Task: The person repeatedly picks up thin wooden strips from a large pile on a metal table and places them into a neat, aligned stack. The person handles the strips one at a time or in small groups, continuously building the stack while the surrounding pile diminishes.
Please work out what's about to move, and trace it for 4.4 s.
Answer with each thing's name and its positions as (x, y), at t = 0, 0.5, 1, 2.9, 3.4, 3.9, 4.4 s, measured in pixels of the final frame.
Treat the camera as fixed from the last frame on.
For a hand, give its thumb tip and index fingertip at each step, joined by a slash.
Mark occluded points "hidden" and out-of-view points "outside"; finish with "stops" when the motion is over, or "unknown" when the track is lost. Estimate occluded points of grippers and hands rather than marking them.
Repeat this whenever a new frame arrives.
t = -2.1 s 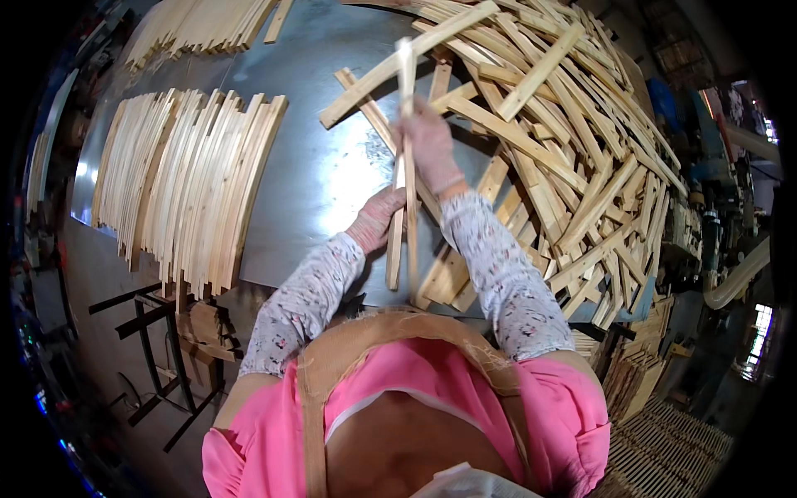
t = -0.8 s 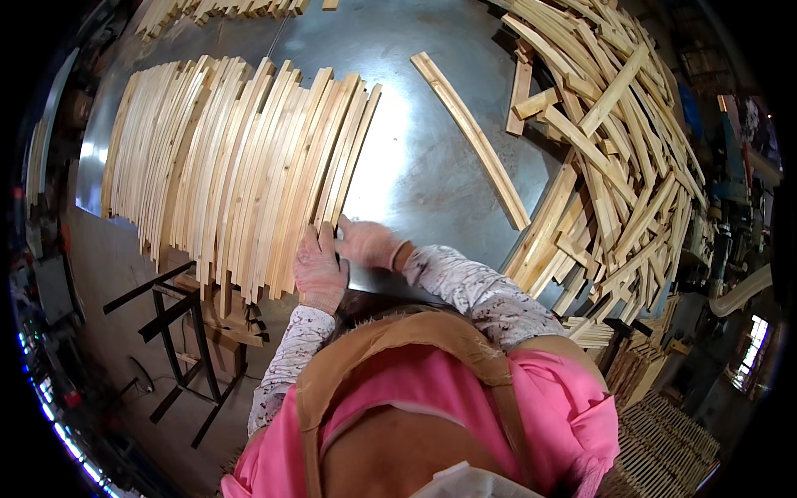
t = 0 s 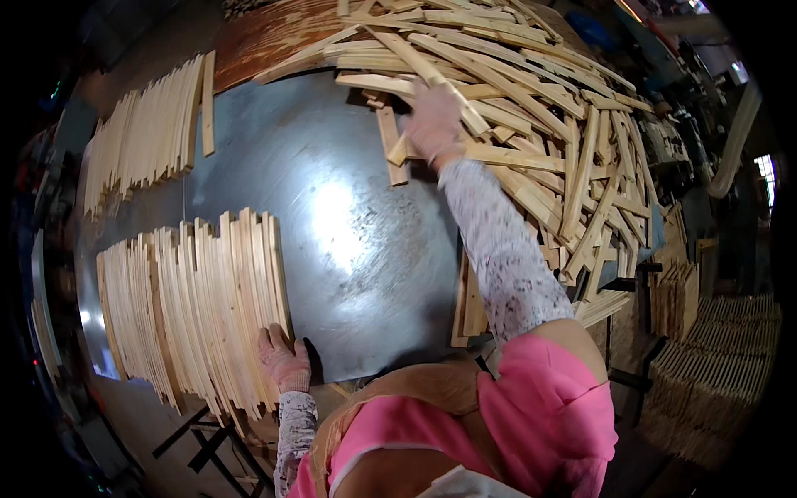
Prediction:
knotty wooden strip: (433, 80) (369, 215) (280, 272) (293, 261) hidden hidden hidden
pale wooden strip: (396, 87) (458, 132) (336, 195) (349, 249) (301, 263) (307, 285) hidden
long wooden strip: (582, 172) (582, 172) (582, 172) (582, 172) (588, 174) (478, 231) (302, 266)
long wooden strip: hidden hidden hidden hidden hidden (506, 246) (583, 172)
left hand: (298, 343)/(271, 326) (367, 208)/(369, 205) (299, 328)/(270, 315) (357, 284)/(348, 283) (318, 320)/(288, 299) (425, 286)/(413, 280) (322, 347)/(296, 334)
right hand: (408, 114)/(421, 90) (503, 185)/(494, 152) (389, 235)/(394, 199) (413, 277)/(412, 273) (554, 205)/(570, 200) (469, 295)/(472, 282) (554, 210)/(560, 198)

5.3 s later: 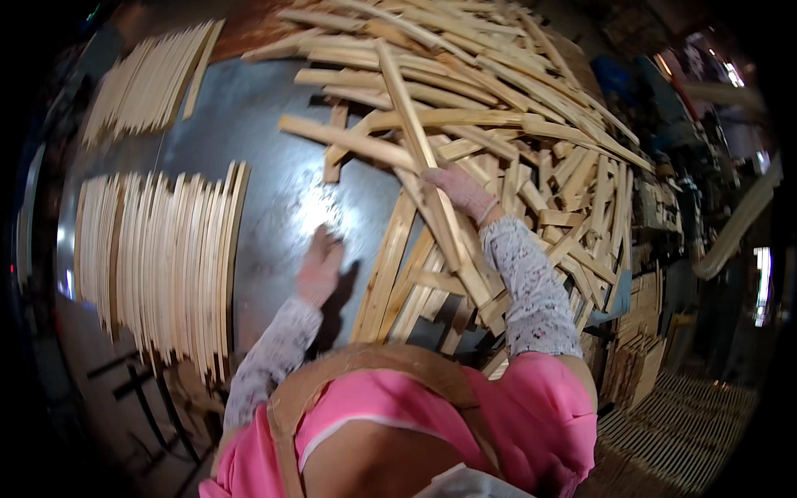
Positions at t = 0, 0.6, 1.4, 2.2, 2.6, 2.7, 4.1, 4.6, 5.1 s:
long wooden strip: (420, 149) (264, 239) (243, 262) hidden hidden hidden hidden hidden hidden
batch of aligned wooden strips: (187, 268) (187, 268) (174, 294) (175, 295) (191, 285) (207, 284) (220, 269) stops
tan wooden strip: hidden hidden hidden hidden hidden hidden (253, 237) (213, 262) (205, 264)
left hand: (333, 249)/(325, 236) (278, 317)/(258, 298) (221, 330)/(212, 319) (150, 329)/(136, 328) (167, 341)/(166, 346) (187, 347)/(190, 354) (160, 209)/(156, 198) (126, 192)/(122, 184) (133, 256)/(124, 233)
right hand: (418, 175)/(421, 169) (271, 293)/(279, 281) (245, 298)/(263, 267) (241, 284)/(262, 256) (258, 226)/(277, 208) (272, 206)/(293, 194) (217, 237)/(230, 236) (158, 257)/(173, 247) (155, 270)/(170, 268)

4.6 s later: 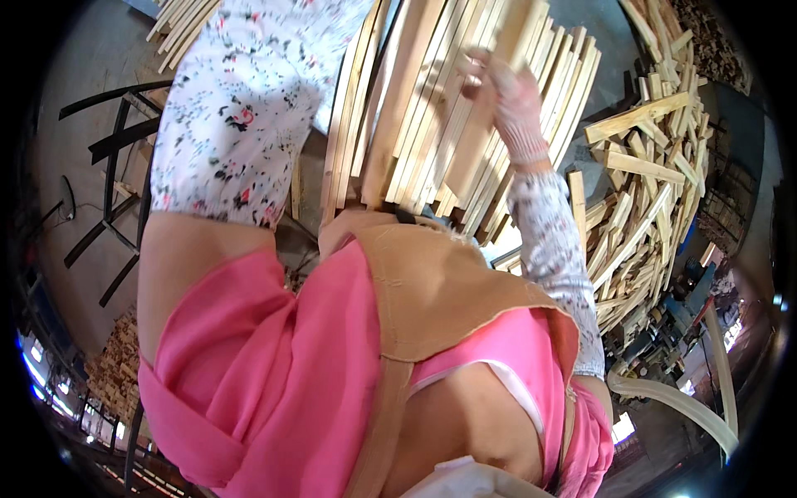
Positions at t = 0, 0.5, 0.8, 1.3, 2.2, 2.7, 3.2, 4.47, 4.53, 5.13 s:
batch of aligned wooden strips: (448, 112) (448, 112) (448, 112) (448, 112) (538, 68) outside (413, 100) (464, 80) stops
tan wooden strip: (488, 106) (481, 99) outside outside outside outside outside hidden hidden hidden
brownish wooden strip: hidden hidden hidden hidden hidden hidden hidden (641, 299) (632, 312) (495, 322)
left hand: outside outside (321, 7)/outside (333, 40)/(319, 14) outside unknown
right hand: (489, 54)/(477, 47) (462, 54)/(443, 57) (560, 60)/(574, 40) (549, 149)/(557, 142) (629, 106)/(632, 87) (666, 124)/(676, 109) (497, 181)/(506, 163) (531, 261)/(562, 260) (544, 272)/(565, 277) (487, 315)/(482, 312)

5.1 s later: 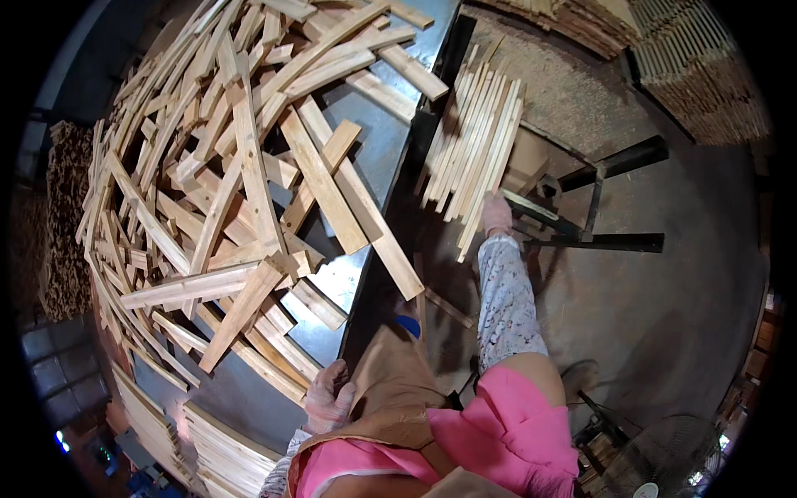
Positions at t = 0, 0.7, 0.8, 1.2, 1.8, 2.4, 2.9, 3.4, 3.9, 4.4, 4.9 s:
batch of aligned wooden strips: (230, 454) (230, 454) (230, 454) (230, 454) (230, 454) (230, 454) (230, 454) (230, 454) (265, 462) (260, 468) (257, 465)
rough wooden strip: hidden hidden hidden (251, 432) (158, 378) (536, 163) hidden hidden hidden hidden hidden
left hand: (349, 383)/(339, 362) (283, 447)/(272, 439) (282, 450)/(271, 444) (290, 441)/(273, 444) (214, 416)/(213, 395) (379, 396)/(380, 370) (379, 393)/(382, 368) (328, 449)/(322, 437) (336, 482)/(342, 477) (306, 487)/(308, 483) outside
right hand: (489, 191)/(492, 192) (390, 359)/(394, 352) (375, 380)/(377, 372) (196, 408)/(184, 395) (238, 428)/(215, 391) (514, 213)/(527, 212) (490, 194)/(489, 191) (360, 399)/(362, 394) (260, 433)/(249, 411) (256, 432)/(245, 409) (252, 427)/(242, 407)

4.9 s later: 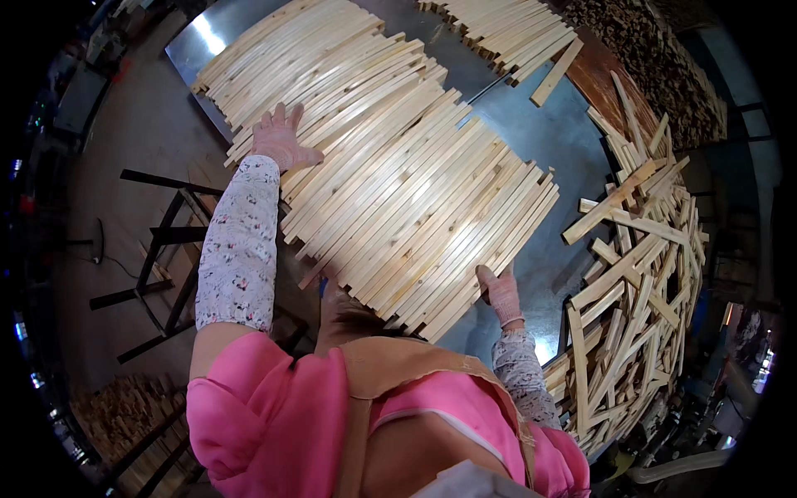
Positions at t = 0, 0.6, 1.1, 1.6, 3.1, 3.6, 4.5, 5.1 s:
batch of aligned wooden strips: (417, 212) (320, 134) (276, 125) (307, 94) stops
golden wooden strip: hidden hidden hidden hidden hidden (597, 200) (560, 190) (546, 200)
pale wooden strip: (610, 202) hidden hidden hidden hidden hidden (631, 222) (528, 219)
left hand: (315, 158)/(296, 105) (260, 99)/(250, 72) (237, 86)/(228, 74) (227, 82)/(226, 79) (217, 280)/(209, 278) (271, 271)/(273, 264) (515, 215)/(509, 222) (505, 224)/(508, 235)
right hand: (483, 267)/(496, 252) (402, 165)/(420, 161) (328, 122)/(359, 112) (235, 98)/(250, 94) (195, 227)/(199, 211) (474, 268)/(493, 265) (592, 209)/(586, 212) (588, 278)/(609, 282)

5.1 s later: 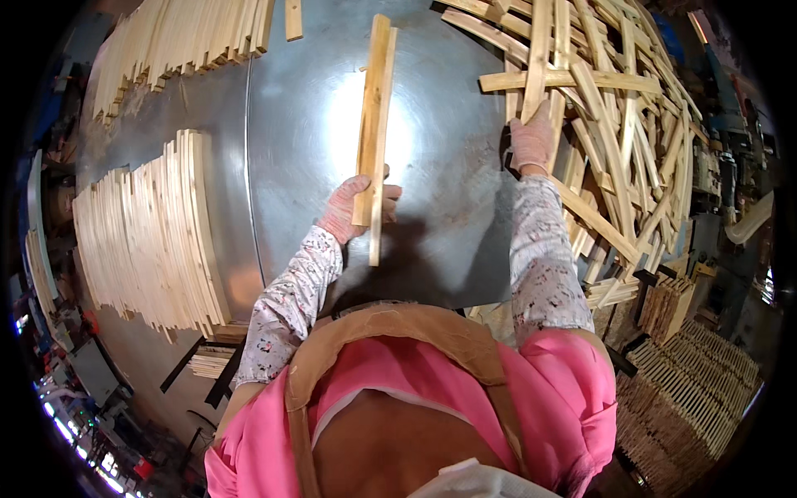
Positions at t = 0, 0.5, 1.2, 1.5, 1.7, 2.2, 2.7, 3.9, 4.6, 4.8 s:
golden wooden strip: (370, 122) (383, 171) (391, 159) (371, 142) (329, 161) (310, 189) (278, 202) (165, 256) stops
pale wooden strip: (381, 147) (384, 184) (385, 180) (371, 174) (342, 185) (330, 199) (303, 218) (194, 242) hidden hidden
pale wooden strip: (538, 62) (390, 156) (387, 155) (382, 161) (348, 171) (338, 199) (311, 212) (202, 235) hidden hidden
pair of wooden strips: (570, 80) (570, 80) (576, 123) (557, 77) (485, 61) (350, 201) (316, 213) (223, 215) (233, 233) (233, 233)
left hand: (363, 179)/(385, 173) (387, 218)/(393, 220) (387, 220)/(395, 222) (379, 223)/(391, 224) (365, 226)/(372, 221) (343, 256)/(342, 231) (295, 257)/(300, 249) (247, 293)/(230, 275) (199, 280)/(190, 267) (180, 282)/(171, 272)
right hand: (510, 119)/(538, 102) (523, 198)/(533, 173) (578, 140)/(588, 110) (555, 76)/(549, 56) (510, 80)/(503, 59) (330, 194)/(346, 173) (295, 201)/(330, 167) (251, 215)/(260, 209) (206, 151)/(212, 121) (251, 229)/(268, 206)

